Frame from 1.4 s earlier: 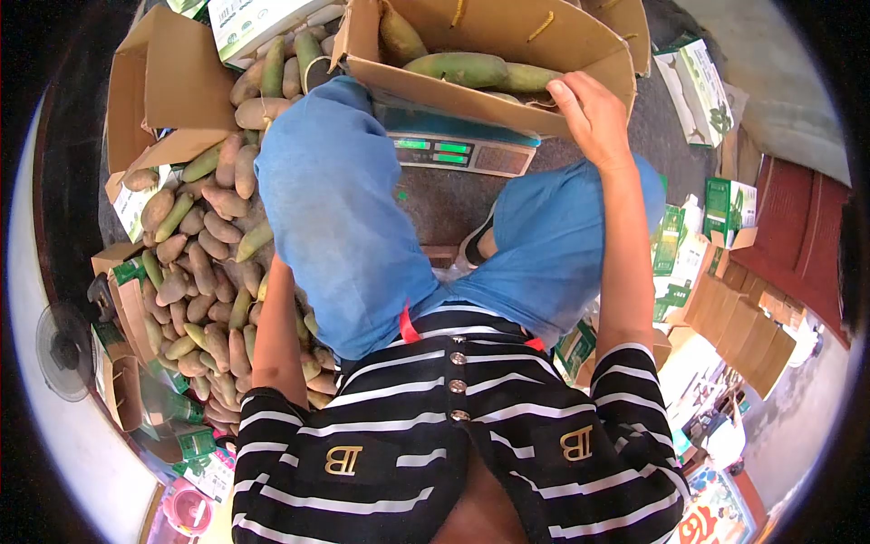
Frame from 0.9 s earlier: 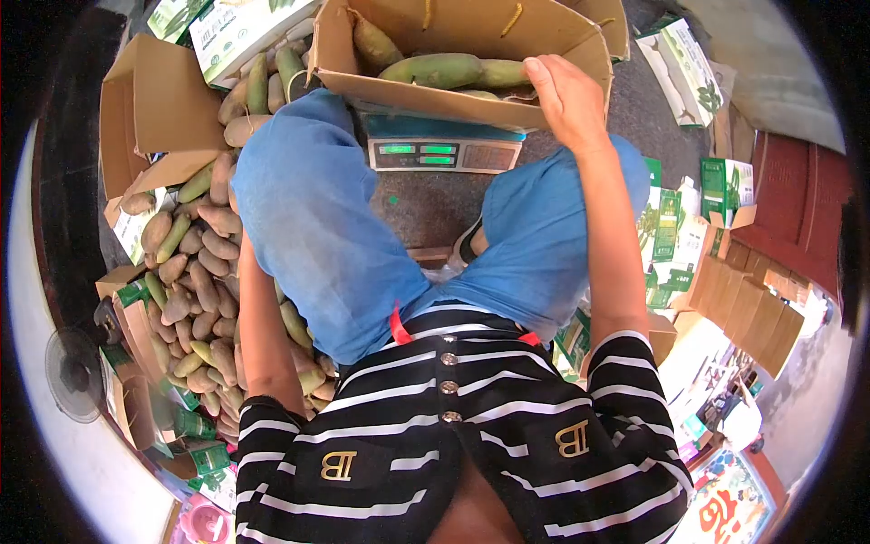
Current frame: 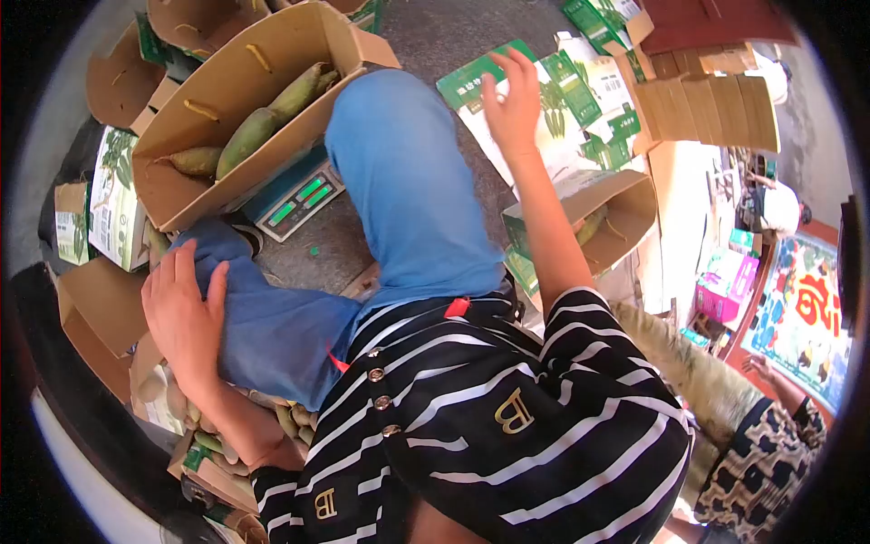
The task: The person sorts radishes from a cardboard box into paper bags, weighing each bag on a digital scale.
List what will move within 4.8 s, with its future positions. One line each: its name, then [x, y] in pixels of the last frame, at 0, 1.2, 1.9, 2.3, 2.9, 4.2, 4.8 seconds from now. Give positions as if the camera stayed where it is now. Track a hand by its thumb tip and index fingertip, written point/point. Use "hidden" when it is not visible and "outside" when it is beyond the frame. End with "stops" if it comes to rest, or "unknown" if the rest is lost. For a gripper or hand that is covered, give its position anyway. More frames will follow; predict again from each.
empty green and white gift box: [608, 22] [608, 22] [608, 22] [608, 22] [608, 22] [569, 46] [545, 78]
left hand: [207, 264]/[187, 241] [206, 266]/[182, 245] [201, 280]/[171, 262] [194, 288]/[166, 272] [195, 282]/[167, 266] [198, 265]/[171, 249] [201, 265]/[170, 249]
right hand: [487, 76]/[494, 57] [575, 75]/[575, 68] [303, 114]/[293, 97] [310, 122]/[305, 110] [375, 29]/[373, 23] [618, 45]/[640, 33] [589, 75]/[600, 66]

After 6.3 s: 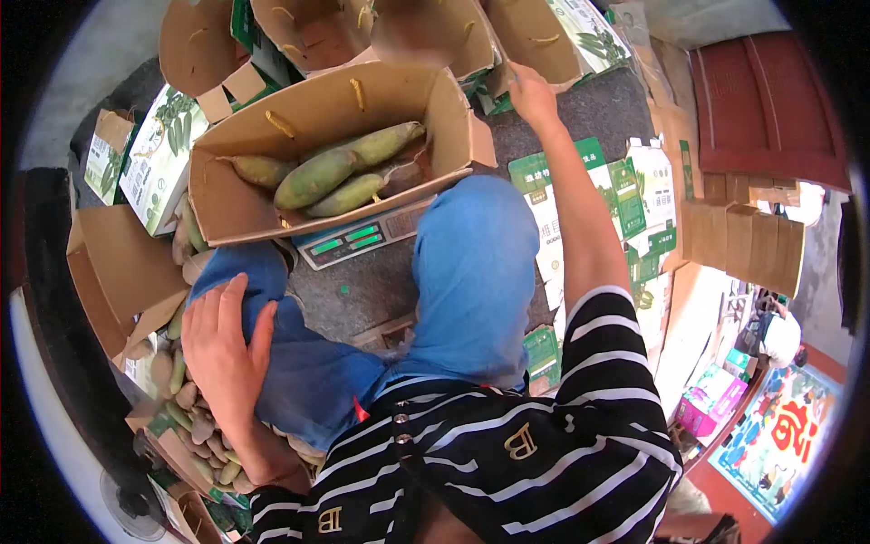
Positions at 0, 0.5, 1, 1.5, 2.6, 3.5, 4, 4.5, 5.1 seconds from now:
empty green and white gift box: [551, 41] [535, 28] stops
empty green and white gift box: hidden hidden hidden hidden [586, 238] [593, 153] [589, 188] stops
left hand: [265, 306]/[239, 276] [266, 307]/[240, 279] [264, 313]/[240, 292] [261, 316]/[235, 297] [266, 310]/[245, 290] [260, 312]/[237, 292] [254, 316]/[232, 300] [256, 316]/[232, 299] [257, 318]/[233, 306]
right hand: [511, 79]/[514, 60] [542, 154]/[533, 137] [432, 218]/[430, 202] [430, 216]/[429, 205] [579, 273]/[601, 254] [593, 189]/[603, 180] [564, 204]/[554, 199] [482, 239]/[484, 198] [487, 235]/[492, 191]

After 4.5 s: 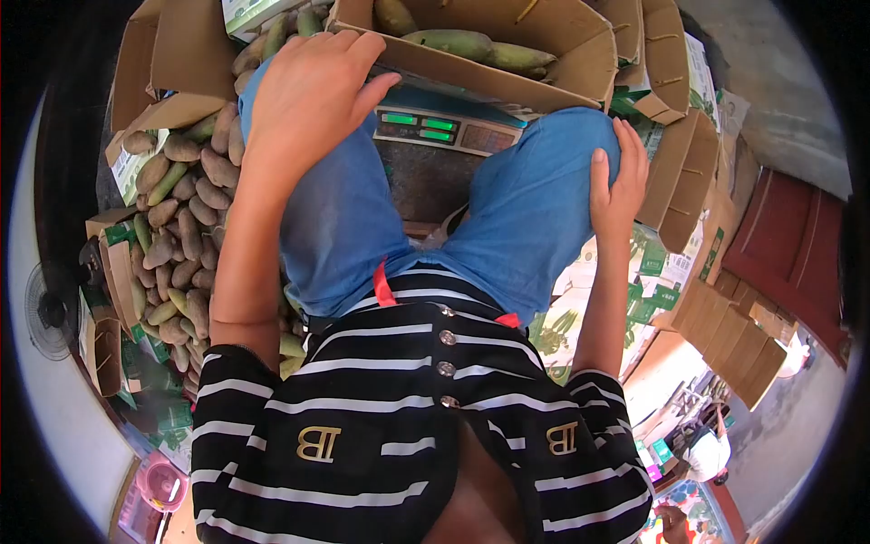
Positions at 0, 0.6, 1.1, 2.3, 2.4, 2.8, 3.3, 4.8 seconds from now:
green radish: hidden hidden hidden hidden hidden [376, 176] [379, 175] [479, 24]
left hand: [385, 76]/[373, 47] [385, 78]/[369, 52] [374, 88]/[365, 54] [242, 32]/[232, 26] [278, 99]/[273, 94] [370, 211]/[361, 200] [381, 197]/[363, 188] [501, 31]/outside
right hand: [601, 150]/[617, 122] [604, 151]/[623, 124] [606, 153]/[625, 125] [647, 140]/[648, 123] [609, 130]/[608, 117] [598, 118]/[598, 108] [595, 115]/[593, 104] [664, 144]/[680, 136]

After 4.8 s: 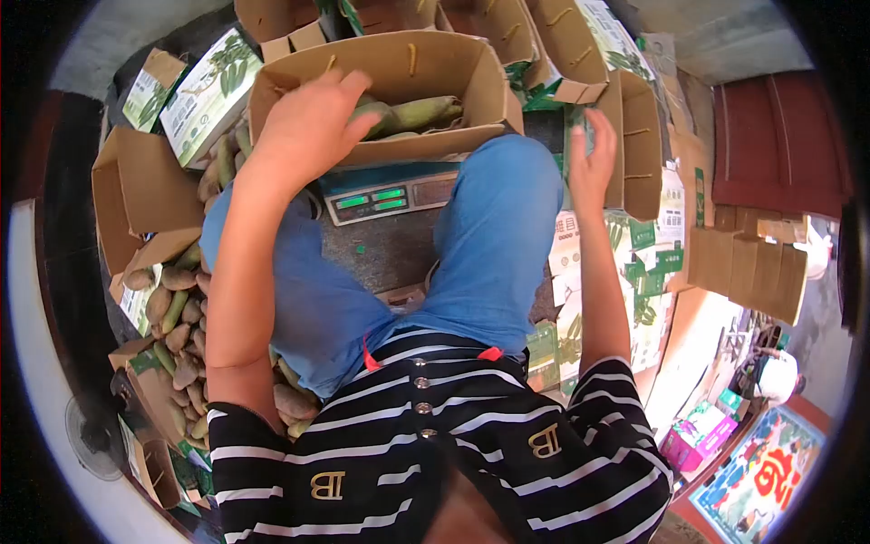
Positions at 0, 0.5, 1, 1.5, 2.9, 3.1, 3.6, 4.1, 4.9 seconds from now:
cardboard gift box filled with green radishes: [387, 102] [387, 102] [387, 102] [387, 102] [563, 172] [610, 236] [614, 276] [620, 276] [614, 316]
empty green and white gift box: [618, 143] [614, 166] [668, 28] [531, 0] [529, 27] stops
green radish: [364, 106] [324, 100] [324, 100] [324, 100] [324, 100] [324, 100] [324, 100] [324, 100] hidden
left hand: [366, 118]/[360, 85] [342, 158]/[333, 130] [349, 154]/[338, 126] [327, 152]/[314, 127] [498, 141]/[487, 138] [567, 213]/[557, 213] [490, 154]/[481, 145] [404, 128]/[396, 120] [392, 185]/[398, 162]
right hand: [577, 131]/[590, 113] [635, 206]/[642, 210] [712, 105]/[705, 99] [584, 36]/[581, 37] [646, 236]/[646, 242] [679, 288]/[676, 301] [645, 365]/[631, 368] [618, 307]/[617, 313] [623, 351]/[618, 357]

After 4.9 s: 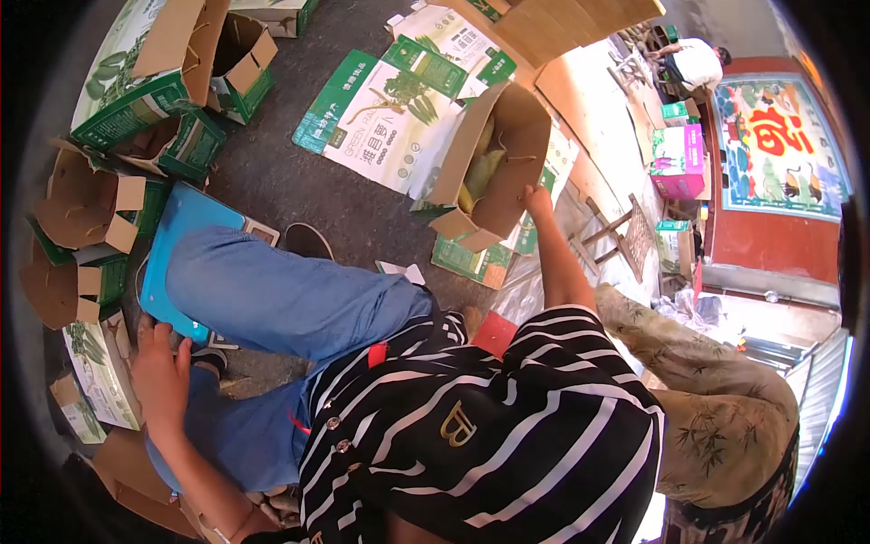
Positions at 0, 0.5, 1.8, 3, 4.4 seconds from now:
cardboard gift box filled with green radishes: [487, 166] [484, 168] [456, 170] hidden hidden
empty green and white gift box: [150, 71] [150, 71] [116, 119] [127, 315] [125, 305]
left hand: [180, 342]/[167, 326] [177, 348]/[163, 330] [169, 358]/[152, 349] [170, 349]/[165, 342] [95, 366]/[92, 362]
right hand: [525, 184]/[528, 190] [528, 143]/[536, 130] [127, 76]/[129, 72] [165, 256]/[156, 251] [154, 277]/[150, 265]

